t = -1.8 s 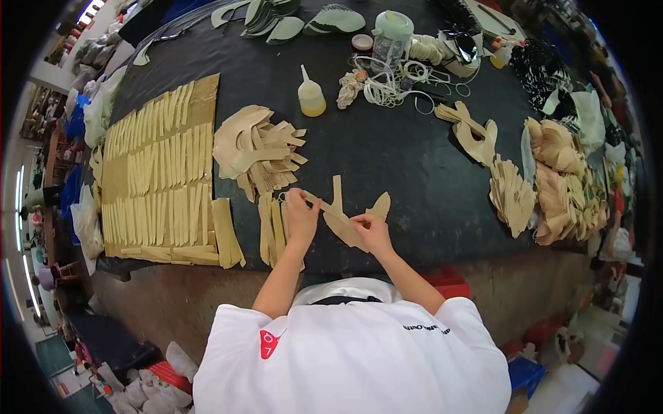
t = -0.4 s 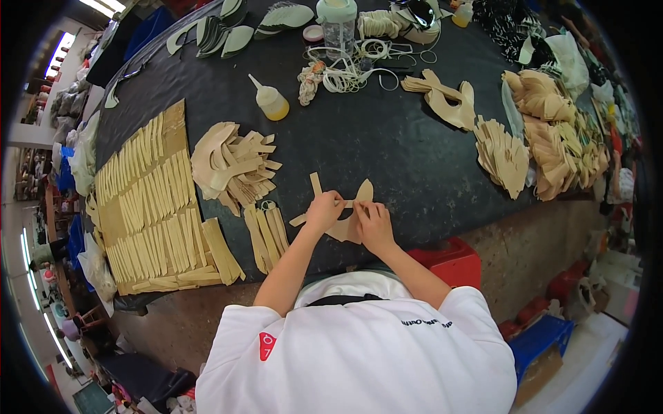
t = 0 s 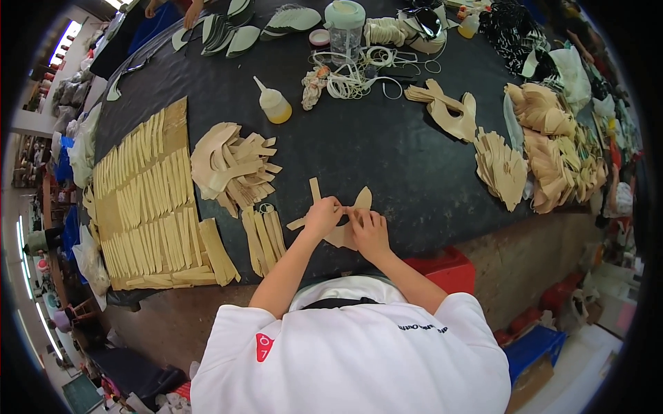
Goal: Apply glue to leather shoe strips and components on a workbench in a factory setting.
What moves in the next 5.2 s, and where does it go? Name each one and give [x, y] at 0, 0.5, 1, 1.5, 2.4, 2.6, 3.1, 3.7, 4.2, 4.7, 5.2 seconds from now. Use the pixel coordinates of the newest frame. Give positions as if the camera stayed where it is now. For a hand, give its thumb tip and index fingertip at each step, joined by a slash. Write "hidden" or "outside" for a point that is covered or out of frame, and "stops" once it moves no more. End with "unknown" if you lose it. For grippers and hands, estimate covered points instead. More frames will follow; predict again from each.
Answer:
tan leather shoe upper piece: [341, 235] [337, 233] [339, 231] [443, 145] [445, 125] [450, 124] [450, 124] hidden hidden hidden hidden
tan leather strap: [341, 210] [321, 211] [321, 214] [421, 121] [433, 103] [432, 98] [434, 99] hidden hidden hidden hidden
fanned stack of leather pieces: [501, 168] [501, 168] [501, 168] [501, 168] [501, 168] [498, 167] [495, 172] [451, 188] [367, 202] [371, 201] [366, 208]
left hand: [342, 208]/[337, 208] [318, 231]/[309, 222] [323, 222]/[319, 214] [430, 138]/[418, 121] [411, 97]/[403, 98] [409, 89]/[402, 86] [505, 175]/[492, 173] [441, 195]/[433, 177] [340, 227]/[329, 209] [325, 232]/[313, 206] [328, 219]/[311, 202]
right hand: [358, 226]/[352, 209] [358, 220]/[353, 203] [355, 220]/[362, 209] [467, 125]/[465, 123] [470, 119]/[478, 112] [491, 157]/[499, 152] [514, 183]/[514, 185] [469, 207]/[466, 201] [391, 217]/[423, 204] [358, 238]/[348, 221] [463, 136]/[473, 136]

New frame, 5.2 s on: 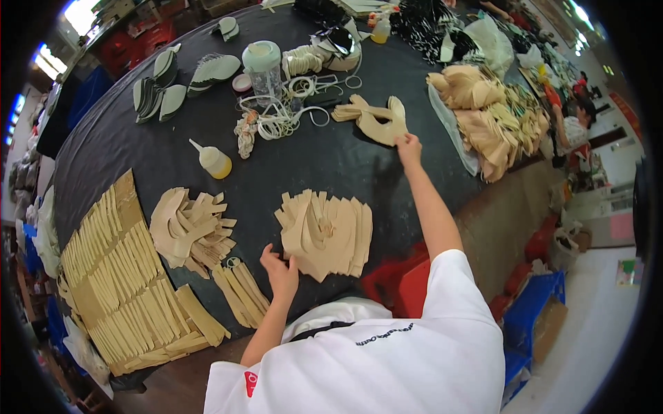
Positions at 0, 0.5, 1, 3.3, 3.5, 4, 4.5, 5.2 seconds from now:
stack of strapped leather uppers: [378, 125] [377, 129] [371, 138] [318, 166] [326, 161] stops
fanned stack of leather pieces: [325, 234] [325, 234] [325, 234] [325, 234] [325, 234] [328, 229] [324, 230] [387, 217]
left hand: [291, 256]/[271, 245] [315, 226]/[302, 213] [364, 162]/[364, 165] [343, 190]/[333, 177] [355, 332]/[366, 325] outside [306, 255]/[295, 237] [289, 279]/[293, 273]
right hand: [394, 137]/[403, 134] [393, 125]/[398, 125] [390, 141]/[385, 140] [516, 396]/[555, 408] [377, 260]/[380, 254] [353, 237]/[375, 225] [346, 240]/[351, 230] [391, 259]/[390, 238]

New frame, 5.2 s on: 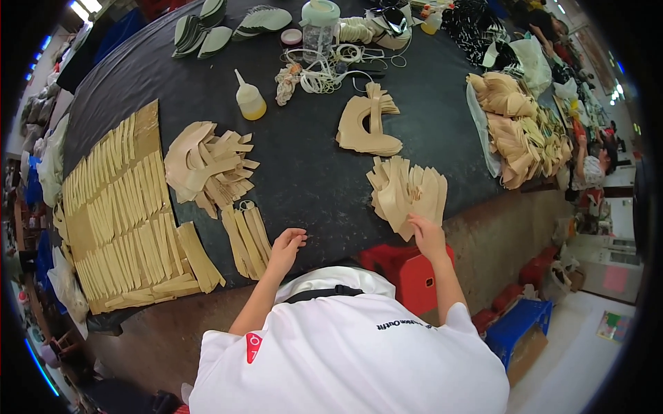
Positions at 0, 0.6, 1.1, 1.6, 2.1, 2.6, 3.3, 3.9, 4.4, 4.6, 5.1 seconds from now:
single curved leather piece: hidden [447, 160] [324, 120] [307, 236] stops
bunch of tan leather strips: hidden hidden hidden hidden hidden hidden [93, 228] [102, 224] [101, 229] [103, 228] [104, 243]
left hand: [299, 235]/[304, 231] [237, 220]/[243, 216] [235, 206]/[247, 208] [169, 228]/[175, 223] [179, 222]/[180, 218] [165, 249]/[163, 245] [122, 245]/[121, 241] [102, 220]/[101, 222] [104, 211]/[104, 219] [107, 209]/[107, 216] [104, 225]/[104, 224]
right hand: [403, 237]/[406, 216] [463, 161]/[462, 154] [357, 114]/[353, 103] [325, 270]/[317, 251] [325, 250]/[332, 235] [305, 226]/[305, 216] [148, 202]/[149, 197] [109, 222]/[112, 216] [105, 217]/[106, 214] [108, 215]/[107, 212] [106, 223]/[105, 221]

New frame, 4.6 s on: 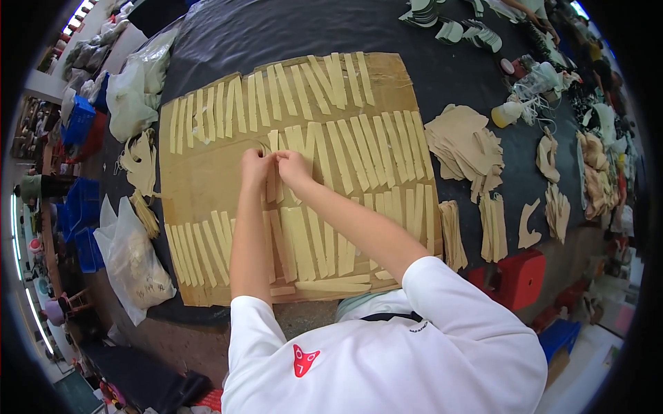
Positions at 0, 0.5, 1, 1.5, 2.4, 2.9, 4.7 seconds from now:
bunch of tan leather strips: [270, 176] [261, 198] [258, 236] [259, 208] [282, 170] [277, 167] [327, 162]
left hand: [272, 153]/[264, 162] [256, 174]/[253, 172] [256, 213]/[253, 209] [254, 184]/[249, 181] [278, 154]/[265, 151] [271, 154]/[265, 152] [311, 148]/[300, 142]
right hand: [280, 160]/[273, 156] [277, 170]/[272, 167] [271, 172]/[265, 169] [297, 152]/[298, 142] [294, 174]/[294, 170] [300, 173]/[297, 161] [352, 165]/[346, 162]

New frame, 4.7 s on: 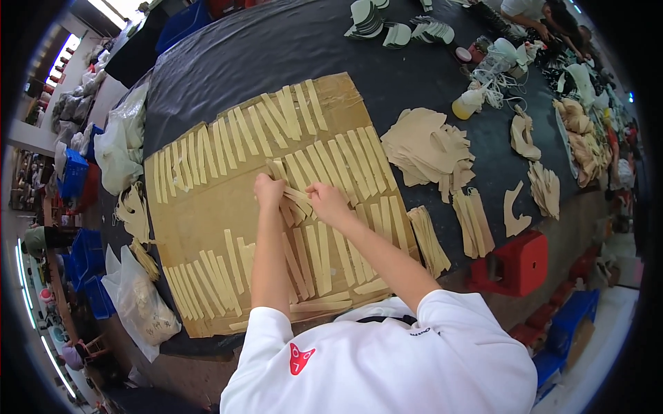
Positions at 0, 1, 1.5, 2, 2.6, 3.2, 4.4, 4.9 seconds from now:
bunch of tan leather strips: [290, 194] [286, 185] [228, 212] [283, 216] [457, 222] [445, 256] [474, 255] [474, 255]
single tan leather strip: hidden hidden [287, 203] [317, 192] [370, 208] [421, 223] [372, 210] [400, 160]
left hand: [279, 181]/[268, 177] [283, 173]/[280, 171] [209, 209]/[197, 189] [263, 210]/[255, 187] [419, 201]/[425, 191] [380, 219]/[385, 197] [395, 232]/[378, 217] [397, 234]/[379, 216]
right hand: [314, 192]/[309, 189] [296, 197]/[303, 197] [298, 203]/[299, 195] [335, 198]/[332, 187] [426, 204]/[425, 195] [441, 266]/[429, 261] [395, 213]/[395, 204] [401, 172]/[402, 167]

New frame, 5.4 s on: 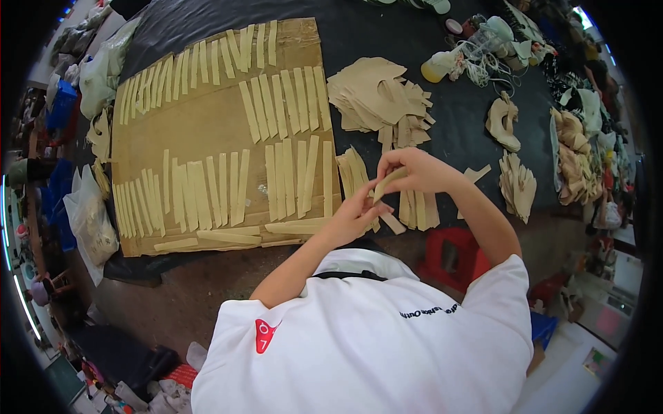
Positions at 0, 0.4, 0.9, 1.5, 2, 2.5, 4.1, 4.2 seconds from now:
single tan leather strip: [382, 195] [374, 204] [362, 185] hidden hidden hidden hidden hidden
bunch of tan leather strips: hidden hidden [252, 110] [254, 114] [263, 104] stops
left hand: [379, 207]/[382, 190] [370, 196]/[362, 183] [366, 213]/[362, 213] [252, 107]/[239, 102] [264, 96]/[258, 98] [264, 103]/[256, 102] [257, 92]/[256, 97] [256, 92]/[255, 97]
right hand: [392, 190]/[388, 182] [389, 202]/[379, 202] [364, 173]/[364, 160] [285, 99]/[290, 92] [273, 97]/[283, 89] [277, 98]/[285, 98] [270, 101]/[277, 99] [269, 101]/[276, 98]

